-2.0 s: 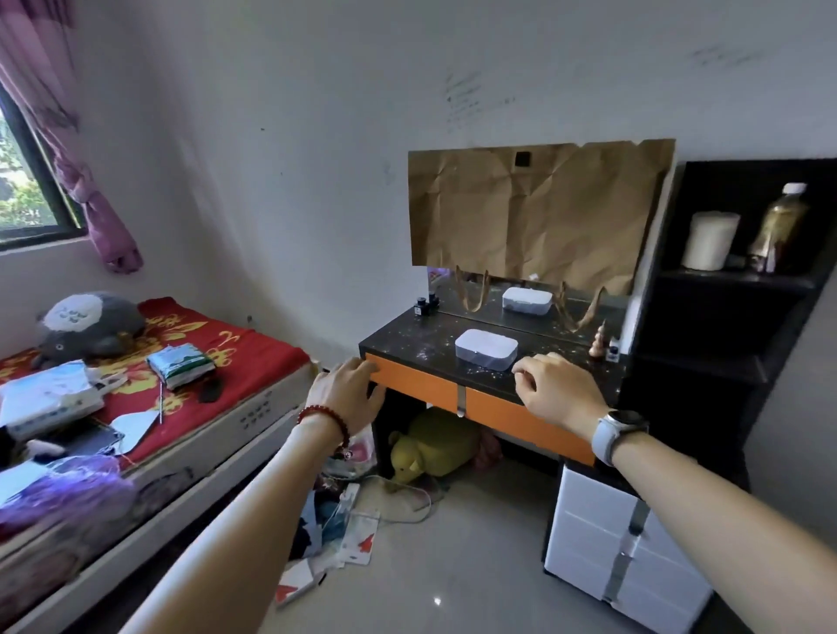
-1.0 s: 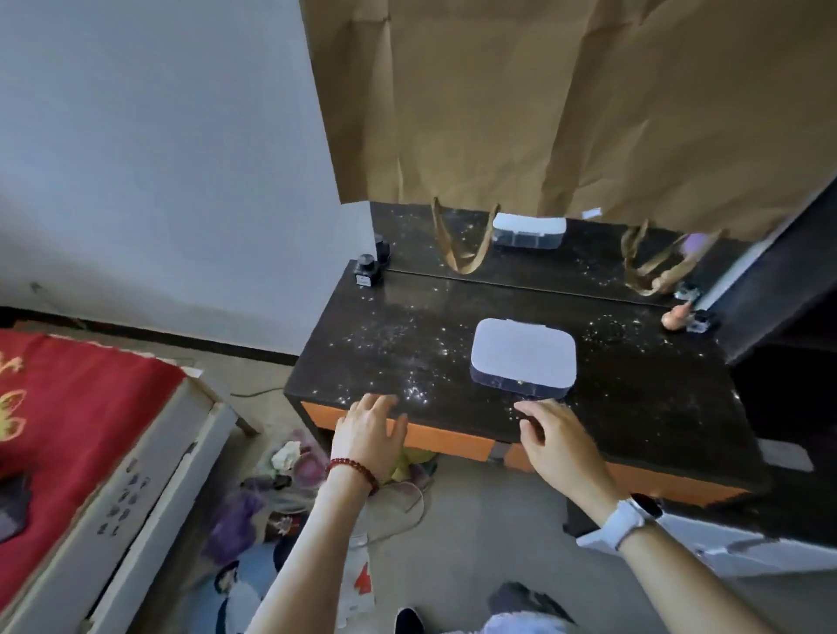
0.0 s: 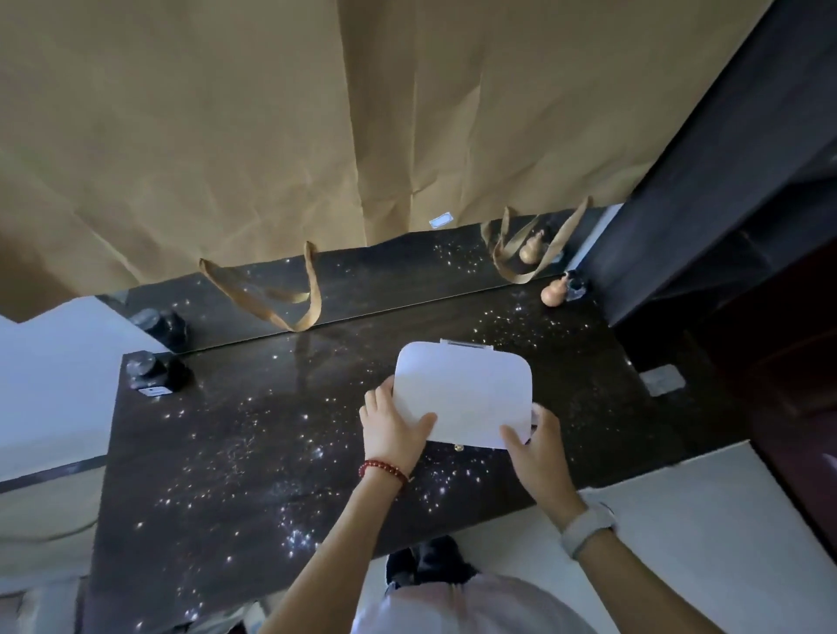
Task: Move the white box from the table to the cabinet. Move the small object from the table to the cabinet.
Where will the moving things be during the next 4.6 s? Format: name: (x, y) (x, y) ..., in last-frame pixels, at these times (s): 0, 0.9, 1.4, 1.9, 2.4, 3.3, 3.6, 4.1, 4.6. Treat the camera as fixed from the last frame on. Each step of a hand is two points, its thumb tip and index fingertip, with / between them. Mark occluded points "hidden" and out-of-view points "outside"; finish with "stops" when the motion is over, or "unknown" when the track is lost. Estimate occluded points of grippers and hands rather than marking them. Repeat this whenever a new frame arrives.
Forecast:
white box with gold clasp: (463, 393) (767, 277) (730, 233) stops
small clear plastic case: (662, 380) (662, 380) (662, 380) (662, 380) (648, 381) (669, 285) (669, 276) (686, 266) (686, 266)
small square glass bottle with black cap: (575, 288) (575, 288) (575, 288) (575, 288) (575, 288) (575, 288) (575, 288) (575, 288) (630, 289)
left hand: (431, 413)/(394, 376) (753, 307)/(694, 271) (708, 270)/(664, 250) (668, 374)/(637, 339) (646, 395)/(613, 358) (651, 380)/(622, 347) (651, 380)/(622, 347) (616, 373)/(602, 360) (552, 315)/(539, 295)
right hand: (500, 425)/(517, 405) (812, 295)/(819, 279) (757, 263)/(771, 234) (695, 390)/(687, 368) (666, 390)/(656, 365) (658, 326)/(667, 291) (678, 321)/(668, 301) (683, 334)/(662, 315) (575, 304)/(572, 265)

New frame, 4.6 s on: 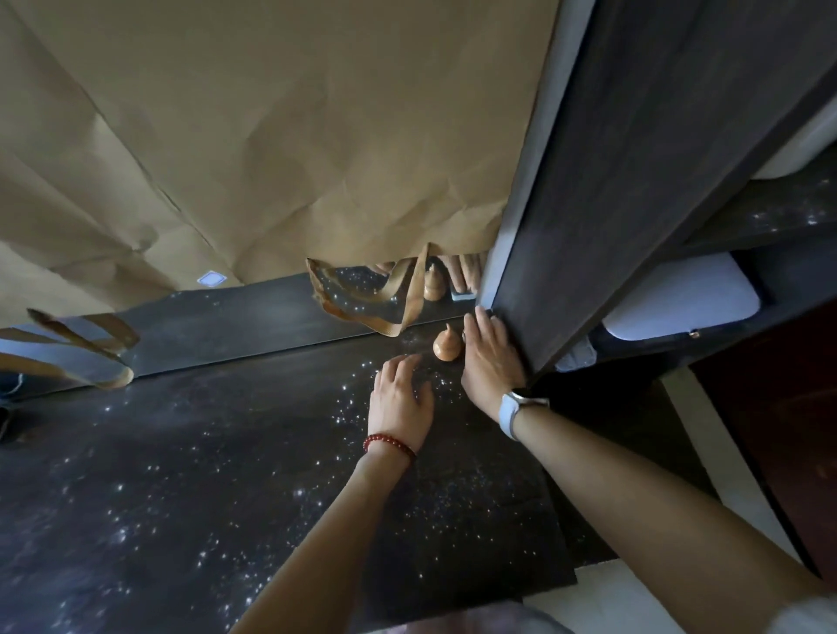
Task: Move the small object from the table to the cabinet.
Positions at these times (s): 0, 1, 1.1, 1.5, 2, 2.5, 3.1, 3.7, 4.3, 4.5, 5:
small tan gourd: (447, 344) (589, 423) (645, 398) (667, 282) (668, 263) stops
small square glass bottle with black cap: (534, 350) (710, 388) (753, 350) (707, 276) (707, 260) stops
left hand: (423, 382)/(415, 353) (615, 438)/(596, 406) (668, 414)/(649, 378) (685, 290)/(658, 267) (685, 294)/(635, 249) (451, 495)/(418, 451) outside outside outside outside outside/(136, 569)
right hand: (470, 362)/(471, 311) (687, 403)/(715, 364) (721, 363)/(748, 328) (704, 297)/(709, 258) (728, 296)/(746, 252) (548, 506)/(520, 473) (96, 632)/(84, 601) outside outside outside outside/(216, 605)

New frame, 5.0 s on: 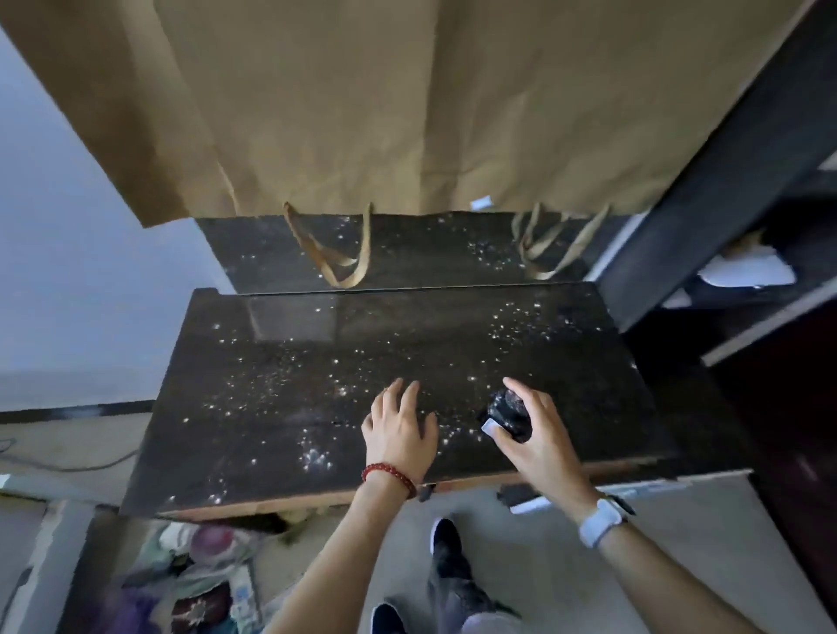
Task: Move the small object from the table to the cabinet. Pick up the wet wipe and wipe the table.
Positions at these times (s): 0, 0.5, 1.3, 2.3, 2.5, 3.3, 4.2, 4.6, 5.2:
black ink bottle with white label: (506, 414) (783, 393) (731, 260) stops
left hand: (429, 409)/(413, 377) (689, 351)/(670, 302) (700, 263)/(681, 224) outside outside outside outside outside unknown
right hand: (487, 428)/(499, 380) (759, 395)/(786, 356) (719, 267)/(756, 242) outside outside outside outside outside unknown

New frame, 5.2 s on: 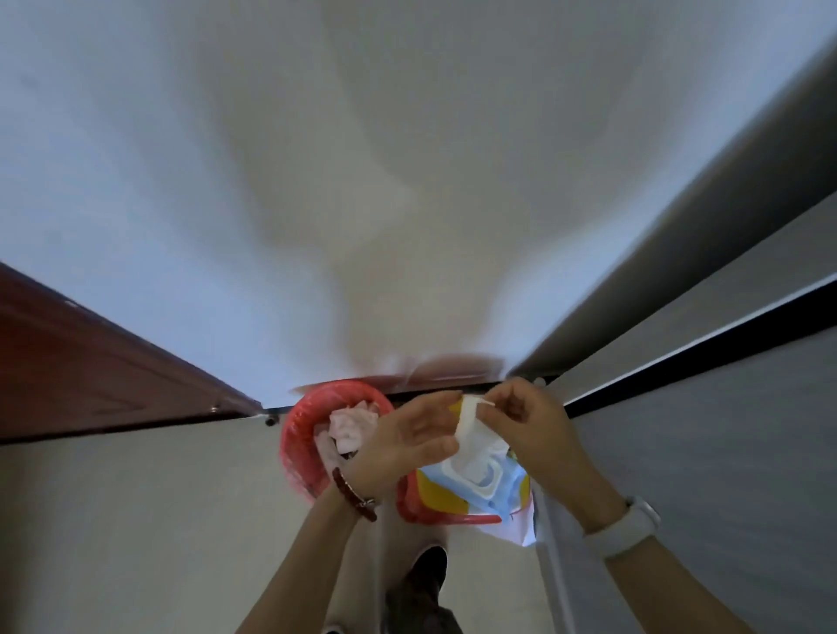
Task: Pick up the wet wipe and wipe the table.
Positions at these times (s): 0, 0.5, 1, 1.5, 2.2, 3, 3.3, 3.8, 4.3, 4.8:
white wet wipe: (472, 431) outside hidden hidden hidden hidden hidden hidden hidden hidden
left hand: (471, 452)/(460, 394) outside unknown
right hand: (473, 405)/(483, 410) outside unknown

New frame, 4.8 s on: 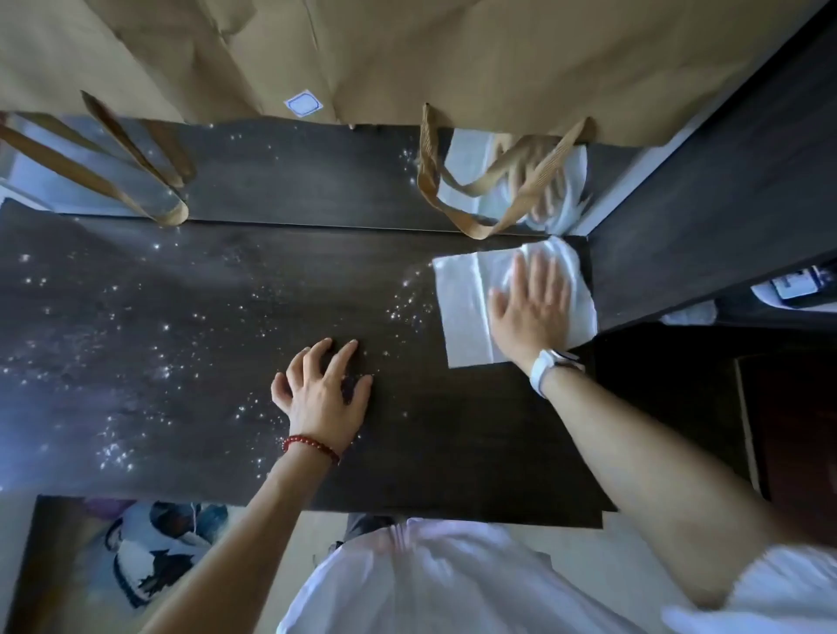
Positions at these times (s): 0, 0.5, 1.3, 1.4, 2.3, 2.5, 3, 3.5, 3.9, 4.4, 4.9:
white wet wipe: (510, 301) (522, 305) (463, 300) (392, 342) (343, 454) (317, 441) (378, 382) (369, 316) (193, 287) (446, 343) (550, 328)
left hand: (370, 373)/(353, 342) (382, 364)/(350, 316) (276, 374)/(273, 351) (251, 382)/(246, 358) (115, 400)/(109, 356) (104, 395)/(110, 358) (114, 364)/(109, 319) (136, 328)/(123, 289) (73, 323)/(82, 297) (235, 300)/(234, 255) (388, 303)/(393, 259)
right hand: (499, 290)/(526, 258) (517, 294)/(535, 268) (451, 288)/(472, 257) (365, 334)/(376, 301) (305, 438)/(331, 399) (289, 407)/(336, 387) (351, 353)/(392, 336) (340, 309)/(364, 282) (151, 275)/(179, 244) (424, 316)/(462, 300) (531, 297)/(571, 292)

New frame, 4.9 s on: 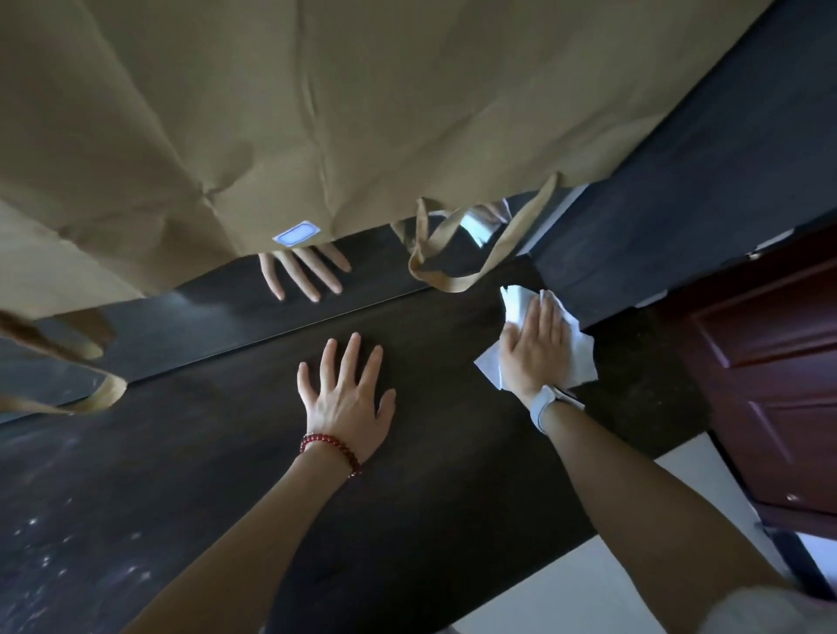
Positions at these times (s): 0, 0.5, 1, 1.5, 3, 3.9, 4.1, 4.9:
white wet wipe: (539, 342) (455, 328) (193, 441) outside outside outside outside outside
left hand: (392, 384)/(377, 337) (305, 396)/(297, 370) outside outside outside outside outside outside
right hand: (514, 323)/(538, 304) (424, 311)/(447, 301) (129, 457)/(159, 405) outside (233, 467)/(235, 423) (236, 510)/(228, 458) (256, 571)/(258, 510) (262, 573)/(253, 514)

